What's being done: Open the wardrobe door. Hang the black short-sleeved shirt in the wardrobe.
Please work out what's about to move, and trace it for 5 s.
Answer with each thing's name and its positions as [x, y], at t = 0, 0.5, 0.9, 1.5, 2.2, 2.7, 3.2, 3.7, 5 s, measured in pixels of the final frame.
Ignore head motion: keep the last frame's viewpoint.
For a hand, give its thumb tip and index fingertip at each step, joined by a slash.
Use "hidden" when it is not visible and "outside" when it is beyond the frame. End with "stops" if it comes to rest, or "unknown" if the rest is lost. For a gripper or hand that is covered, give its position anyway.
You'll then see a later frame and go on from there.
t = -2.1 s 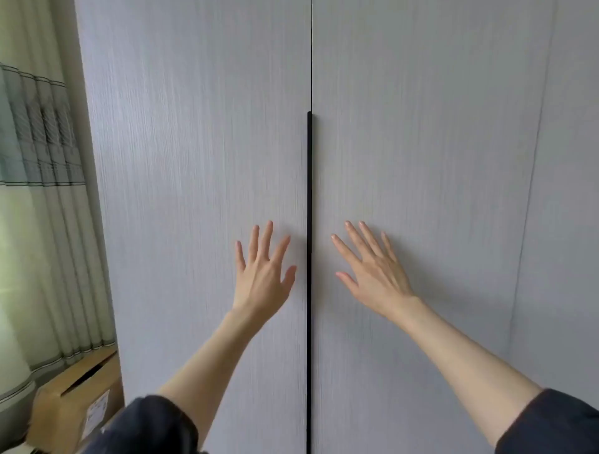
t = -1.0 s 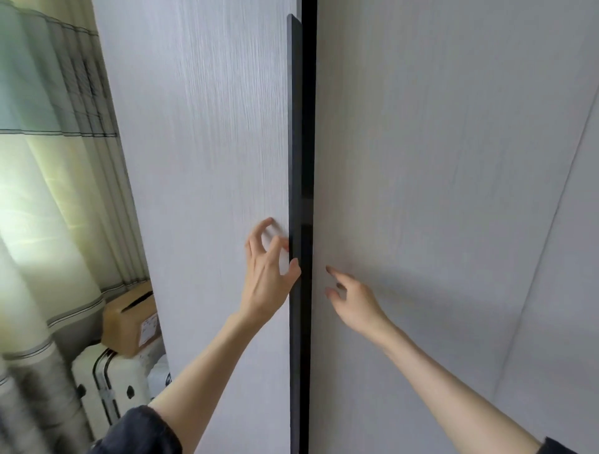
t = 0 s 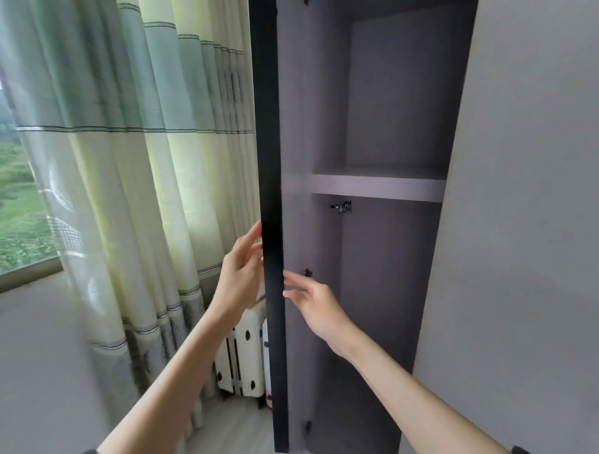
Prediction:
wardrobe door with black handle: [281, 225] [246, 220] [235, 212] [235, 212] [235, 212] [235, 212] hidden hidden hidden
plain grey wardrobe door: [524, 234] [524, 234] [524, 234] [575, 168] [562, 182] outside outside outside outside
left hand: [257, 253]/[264, 218] [174, 249]/[180, 222] [310, 243]/[329, 226] [451, 190]/[467, 174] [453, 188]/[470, 189] [530, 200]/[569, 214] outside outside unknown
right hand: [293, 294]/[281, 272] [232, 286]/[227, 267] [375, 257]/[363, 246] [491, 218]/[489, 190] [479, 238]/[491, 206] [547, 298]/[566, 266] outside outside unknown

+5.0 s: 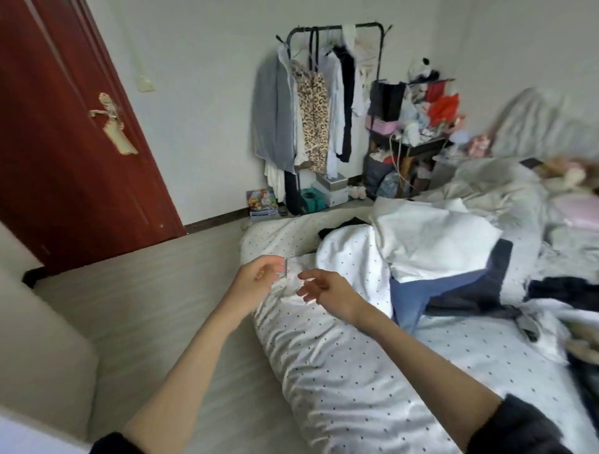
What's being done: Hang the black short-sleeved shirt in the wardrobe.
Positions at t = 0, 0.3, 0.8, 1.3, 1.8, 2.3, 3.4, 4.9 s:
black short-sleeved shirt: [582, 379] [582, 379] outside outside outside outside [494, 297] outside
left hand: [275, 267]/[288, 262] [426, 278]/[441, 278] [520, 383]/[530, 374] [524, 387]/[526, 388] [578, 432]/[582, 428] outside [416, 215]/[424, 212] unknown
right hand: [310, 284]/[299, 280] [467, 297]/[453, 288] [598, 383]/outside [591, 398]/[576, 391] outside outside [548, 232]/[523, 217] outside

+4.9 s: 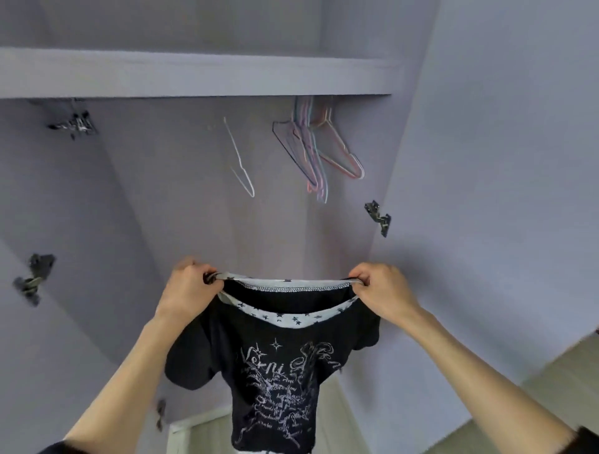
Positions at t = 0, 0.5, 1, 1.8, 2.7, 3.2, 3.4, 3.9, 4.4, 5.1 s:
black short-sleeved shirt: [279, 356] [262, 253] [242, 241] [228, 248] [221, 253] [243, 253] [241, 254] [241, 265] [241, 285] [225, 268]
white wire hanger: [344, 150] [344, 150] [333, 139] [265, 144] [271, 145] [303, 147] [313, 144] [323, 172] [307, 230] [278, 232]
bunch of colored wire hangers: [307, 150] [307, 150] [307, 150] [248, 143] [225, 135] stops
left hand: [217, 279]/[216, 280] [237, 208]/[245, 207] [218, 199]/[226, 197] [200, 208]/[209, 204] [194, 208]/[201, 205] [216, 213]/[223, 210] [218, 211]/[226, 208] [218, 222]/[229, 216] [214, 235]/[209, 239] [207, 223]/[206, 224]
right hand: [355, 281]/[345, 279] [330, 182]/[333, 179] [328, 154]/[345, 155] [252, 159]/[255, 168] [272, 154]/[270, 155] [305, 167]/[298, 154] [313, 164]/[307, 153] [313, 192]/[321, 210] [308, 217]/[310, 232] [270, 222]/[286, 228]

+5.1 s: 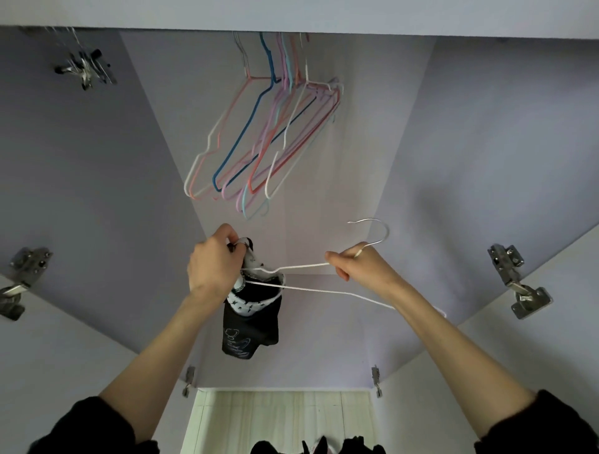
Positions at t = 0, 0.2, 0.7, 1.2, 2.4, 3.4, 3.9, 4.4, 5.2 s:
black short-sleeved shirt: [251, 314] [265, 313] [287, 307] [241, 304] [262, 298] [310, 305] [331, 292] [352, 318] [396, 269]
white wire hanger: [337, 276] [322, 276] [321, 257] [302, 240] [261, 233] [323, 220] [379, 218] [389, 252] [430, 183]
left hand: [237, 241]/[235, 243] [268, 241]/[265, 245] [295, 241]/[296, 231] [249, 228]/[255, 218] [211, 239]/[217, 230] [236, 252]/[236, 230] [219, 244]/[224, 230] [309, 253]/[316, 256] [339, 118]/[395, 54]
right hand: [328, 255]/[350, 276] [299, 243]/[312, 272] [329, 216]/[324, 250] [294, 296]/[292, 266] [311, 268]/[313, 253] [367, 230]/[362, 239] [417, 236]/[409, 243] [400, 255]/[395, 264] [416, 198]/[409, 179]

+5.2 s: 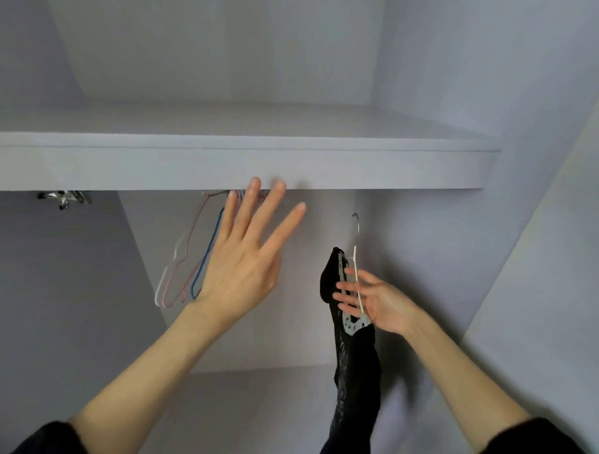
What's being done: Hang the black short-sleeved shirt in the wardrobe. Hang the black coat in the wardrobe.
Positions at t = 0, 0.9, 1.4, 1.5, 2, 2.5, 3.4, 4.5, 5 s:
black short-sleeved shirt: [354, 356] [356, 286] [363, 287] stops
white wire hanger: [357, 276] [372, 217] [375, 210] stops
left hand: [262, 237]/[292, 198] [250, 216]/[288, 165] [268, 240]/[287, 186] [281, 261]/[291, 210] outside unknown
right hand: [349, 289]/[341, 272] [368, 213]/[363, 211] [399, 238]/[396, 227] [409, 261]/[404, 247] outside unknown

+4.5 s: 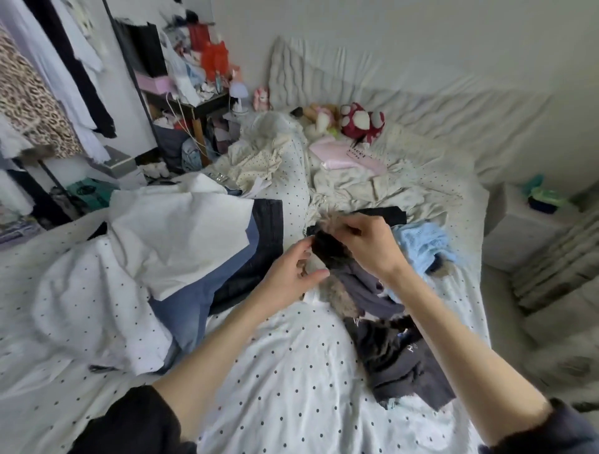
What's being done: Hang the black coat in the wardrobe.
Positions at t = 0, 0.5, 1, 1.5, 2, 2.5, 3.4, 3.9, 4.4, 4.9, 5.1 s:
black coat with fur trim: [360, 281] outside hidden hidden hidden hidden hidden hidden hidden hidden hidden
left hand: [327, 269]/[322, 238] outside unknown
right hand: [336, 228]/[330, 238] outside unknown

